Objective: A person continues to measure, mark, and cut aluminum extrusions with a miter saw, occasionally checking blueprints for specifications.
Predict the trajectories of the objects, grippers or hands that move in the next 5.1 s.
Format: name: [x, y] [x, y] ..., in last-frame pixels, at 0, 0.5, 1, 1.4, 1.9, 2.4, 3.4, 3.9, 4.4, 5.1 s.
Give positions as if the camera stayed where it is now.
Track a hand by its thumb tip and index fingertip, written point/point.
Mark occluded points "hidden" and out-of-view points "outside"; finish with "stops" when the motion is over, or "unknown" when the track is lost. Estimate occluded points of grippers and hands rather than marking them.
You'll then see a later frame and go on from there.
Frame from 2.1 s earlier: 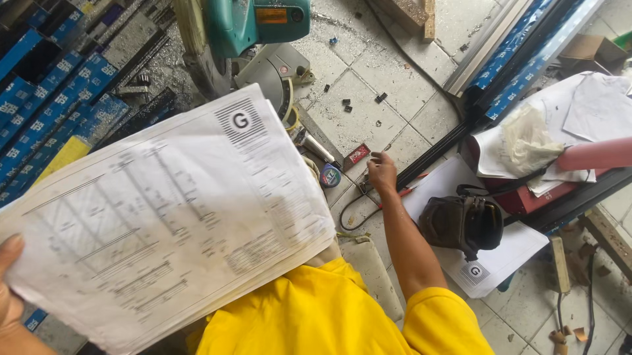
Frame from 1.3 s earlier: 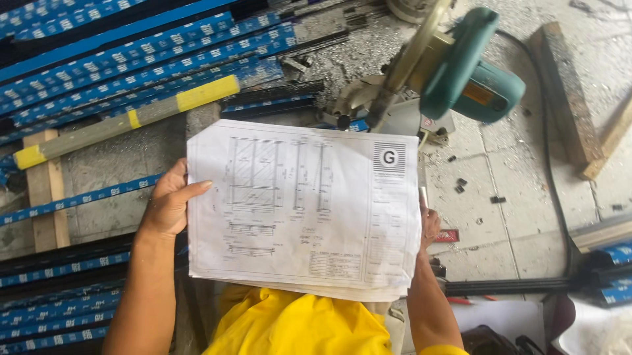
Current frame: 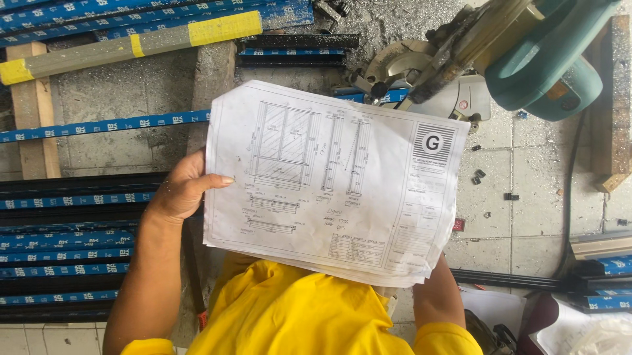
stapled stack of blueprints: [334, 183] [325, 193] [318, 197] [323, 198] [329, 196] [335, 202] [335, 202] [335, 206] [335, 201] [339, 202]
red pencil: hidden [483, 235] [478, 231] [483, 243] [483, 246] [558, 290] hidden hidden outside [452, 213]
strip of yellow tape: hidden hidden hidden [189, 212] [156, 191] [111, 195] [609, 339] [474, 289] outside outside
left hand: [232, 187]/[236, 158] [235, 197]/[240, 166] [228, 201]/[234, 168] [215, 198]/[232, 170] [152, 191]/[148, 180] outside/[11, 211] [409, 192]/[406, 173] [307, 149]/[309, 109] [231, 141]/[215, 99] [248, 176]/[252, 148]
right hand: [455, 209]/[458, 207] [489, 241]/[469, 217] [437, 233]/[449, 213] [445, 242]/[450, 227] [447, 243]/[451, 230] [508, 281]/[515, 250] [555, 307]/[556, 304] [468, 266]/[466, 263] outside [418, 247]/[419, 218]

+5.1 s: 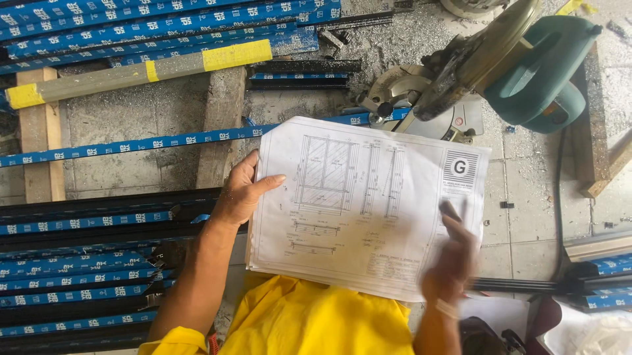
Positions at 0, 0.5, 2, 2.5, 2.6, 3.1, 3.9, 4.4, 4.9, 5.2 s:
stapled stack of blueprints: [363, 207] [362, 201] [409, 208] [386, 202] [385, 202] [385, 203] [383, 203] stops
red pencil: [475, 210] [338, 244] [478, 265] [446, 282] stops
left hand: [282, 183]/[283, 158] [262, 164]/[269, 159] [343, 101]/[346, 82] [285, 68]/[285, 63] [281, 68]/[283, 54] [277, 74]/[280, 48] [289, 86]/[292, 63] [287, 89]/[289, 67] stops
right hand: [442, 245]/[441, 218] [328, 215]/[343, 188] [459, 246]/[482, 248] [429, 267]/[448, 278] stops

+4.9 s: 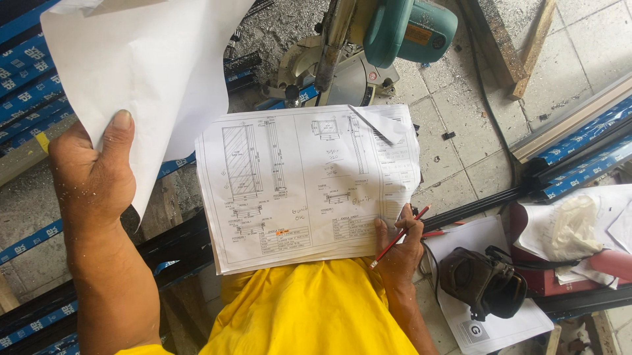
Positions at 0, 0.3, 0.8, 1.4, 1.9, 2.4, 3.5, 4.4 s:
left hand: [126, 122]/[126, 98] [126, 122]/[123, 98] [128, 122]/[126, 97] [128, 124]/[127, 97] [129, 126]/[128, 101] [127, 127]/[125, 104] [143, 125]/[127, 85] [141, 127]/[130, 93]

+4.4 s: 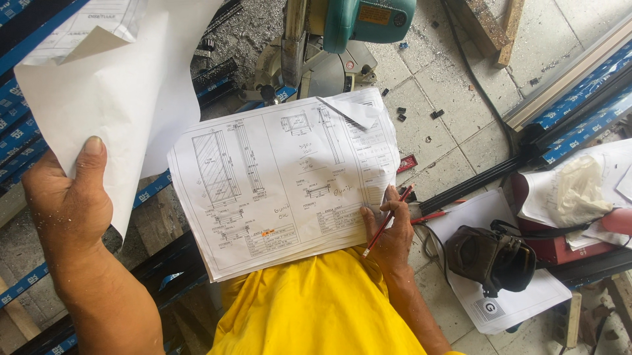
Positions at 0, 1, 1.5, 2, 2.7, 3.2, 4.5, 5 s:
left hand: [99, 146]/[85, 115] [97, 148]/[85, 118] [103, 151]/[91, 122] [94, 148]/[80, 119] [90, 151]/[79, 124] [89, 154]/[77, 124] [97, 154]/[83, 128] [97, 151]/[89, 123]

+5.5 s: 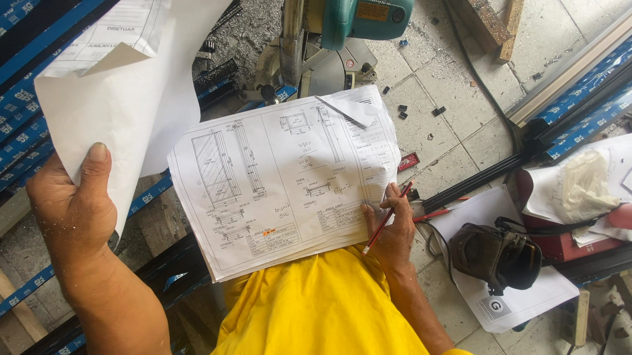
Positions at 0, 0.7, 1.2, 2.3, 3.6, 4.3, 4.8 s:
stapled stack of blueprints: [284, 181] [284, 182] [284, 182] [284, 183] [283, 182] [279, 184] [252, 165]
red pencil: [387, 218] [388, 218] [388, 217] [387, 218] [388, 217] [396, 222] [394, 116]
left hand: [106, 154]/[94, 126] [111, 157]/[103, 131] [112, 158]/[105, 131] [110, 157]/[102, 131] [110, 162]/[106, 139] [131, 175]/[136, 167] [238, 221]/[217, 172]
right hand: [367, 211]/[385, 212] [366, 212]/[383, 211] [367, 211]/[384, 212] [367, 212]/[383, 211] [367, 211]/[384, 211] [373, 209]/[387, 217] [347, 103]/[380, 94]

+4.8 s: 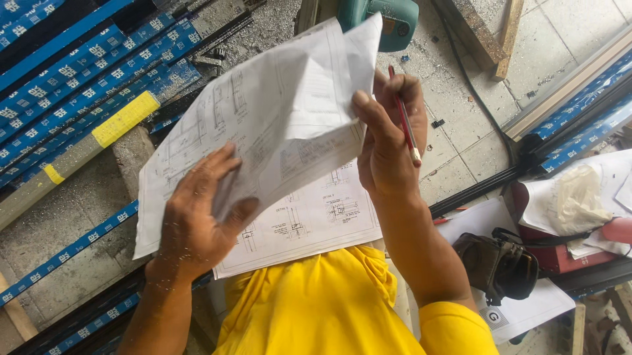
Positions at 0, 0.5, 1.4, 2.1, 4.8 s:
stapled stack of blueprints: [272, 158] [295, 140] [279, 185] [304, 195] [456, 180]
red pencil: [405, 116] [420, 141] [414, 187] [425, 183] [442, 196]
left hand: [255, 211]/[236, 166] [253, 208]/[268, 180] [182, 193]/[162, 189] [237, 210]/[217, 185] [169, 225]/[146, 195]
right hand: [363, 103]/[392, 97] [381, 128]/[405, 124] [379, 188]/[403, 177] [394, 190]/[418, 178] [427, 199]/[445, 193]

